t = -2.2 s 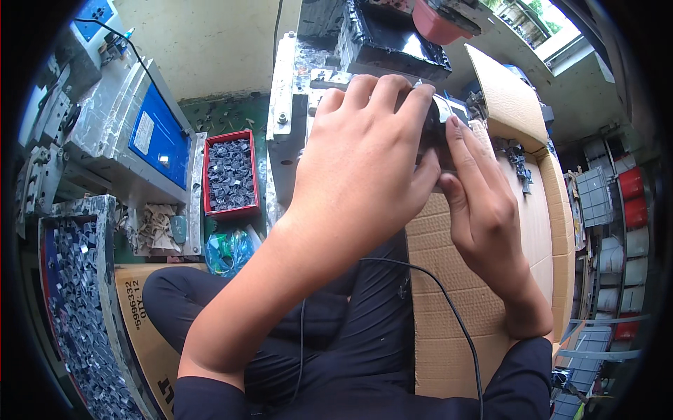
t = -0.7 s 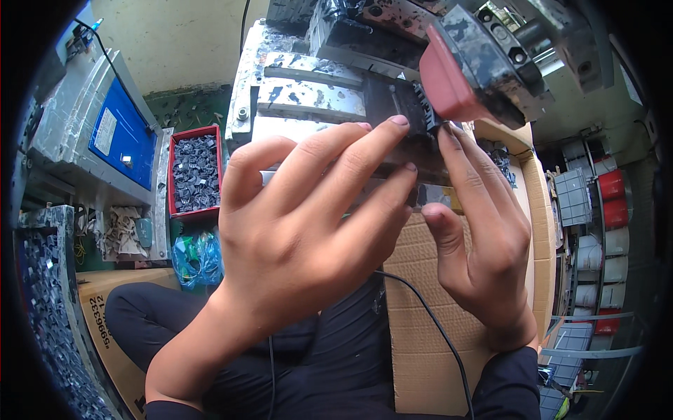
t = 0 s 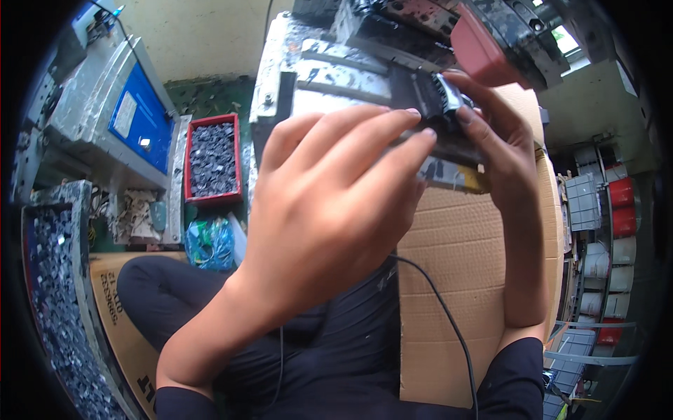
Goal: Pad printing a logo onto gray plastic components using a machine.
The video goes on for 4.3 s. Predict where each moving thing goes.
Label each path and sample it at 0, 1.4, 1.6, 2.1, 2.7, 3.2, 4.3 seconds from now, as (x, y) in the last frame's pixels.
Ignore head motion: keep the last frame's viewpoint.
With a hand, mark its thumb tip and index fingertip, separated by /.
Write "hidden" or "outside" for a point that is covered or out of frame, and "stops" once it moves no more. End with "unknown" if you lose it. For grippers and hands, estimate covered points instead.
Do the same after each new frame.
gray plastic button cap: (448, 97) (380, 301) (380, 303) (380, 308) (381, 312) (381, 316) (373, 247)
left hand: (394, 181)/(419, 139) (342, 322)/(350, 292) (343, 322)/(352, 295) (346, 327)/(355, 297) (346, 328)/(358, 300) (345, 331)/(359, 304) (353, 304)/(357, 235)
right hand: (458, 113)/(445, 81) (356, 316)/(396, 287) (356, 319)/(399, 288) (357, 327)/(402, 292) (358, 335)/(402, 298) (356, 338)/(402, 307) (396, 258)/(389, 211)

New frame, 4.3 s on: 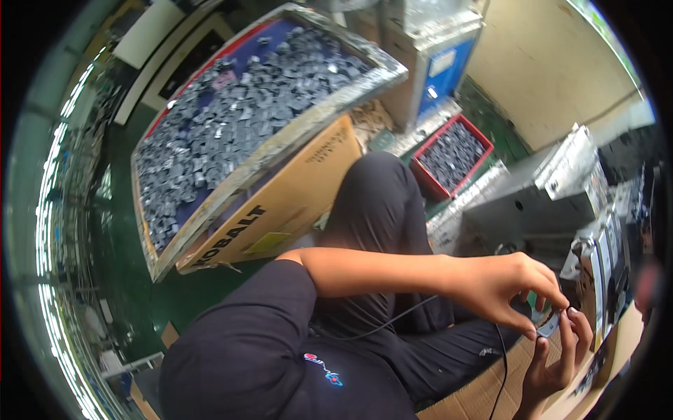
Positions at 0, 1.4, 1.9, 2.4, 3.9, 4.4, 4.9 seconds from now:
gray plastic button cap: (548, 322) (183, 149) (188, 150) hidden hidden hidden hidden
gray plastic button cap: hidden hidden hidden hidden (604, 374) (608, 341) (619, 305)
left hand: (523, 338)/(564, 309) (194, 148)/(186, 142) (199, 147)/(191, 143) (185, 122)/(186, 118) (591, 350)/(584, 340) (594, 290)/(603, 288) (594, 291)/(602, 287)
right hand: (545, 339)/(566, 314) (557, 330)/(569, 311) (562, 333)/(576, 313) (617, 321)/(626, 309) (608, 375)/(611, 365) (607, 354)/(619, 333) (610, 319)/(623, 309)

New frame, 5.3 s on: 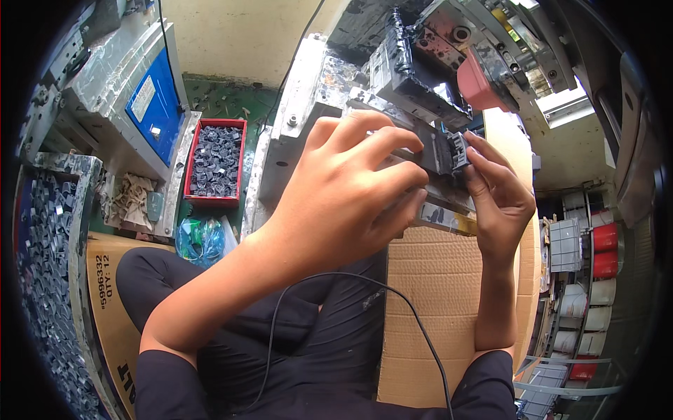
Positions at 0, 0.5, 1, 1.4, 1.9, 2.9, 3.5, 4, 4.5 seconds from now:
left hand: (405, 195)/(413, 184) (406, 194)/(414, 184) (403, 195)/(414, 184) (403, 197)/(411, 185) (404, 195)/(412, 185) (403, 196)/(412, 184) (403, 195)/(413, 184) (403, 195)/(413, 186) (417, 185)/(423, 168)
right hand: (463, 170)/(464, 150) (463, 174)/(461, 156) (439, 212)/(464, 156) (437, 226)/(469, 171) (429, 234)/(465, 178) stops

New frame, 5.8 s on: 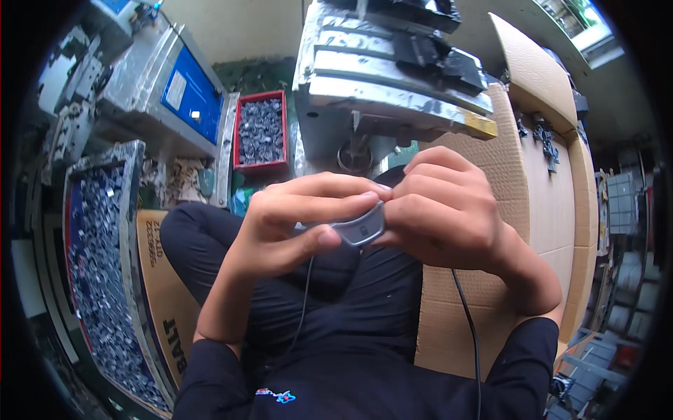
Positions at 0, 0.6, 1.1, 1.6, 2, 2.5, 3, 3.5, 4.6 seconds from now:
gray plastic button cap: (361, 228) (374, 250) (376, 253) (379, 226) (236, 191) (88, 296) (124, 343) (133, 342) hidden
left hand: (342, 251)/(375, 198) (340, 263)/(377, 232) (343, 264)/(378, 233) (352, 261)/(373, 184) (238, 218)/(234, 167) (97, 304)/(87, 292) (132, 346)/(120, 338) (140, 345)/(129, 337) (121, 325)/(112, 313)
right hand: (372, 237)/(394, 215) (374, 256)/(395, 234) (374, 261)/(397, 239) (378, 237)/(392, 205) (450, 111)/(439, 80) (445, 106)/(434, 82) (447, 104)/(439, 81) (447, 99)/(436, 75) (437, 110)/(436, 91)

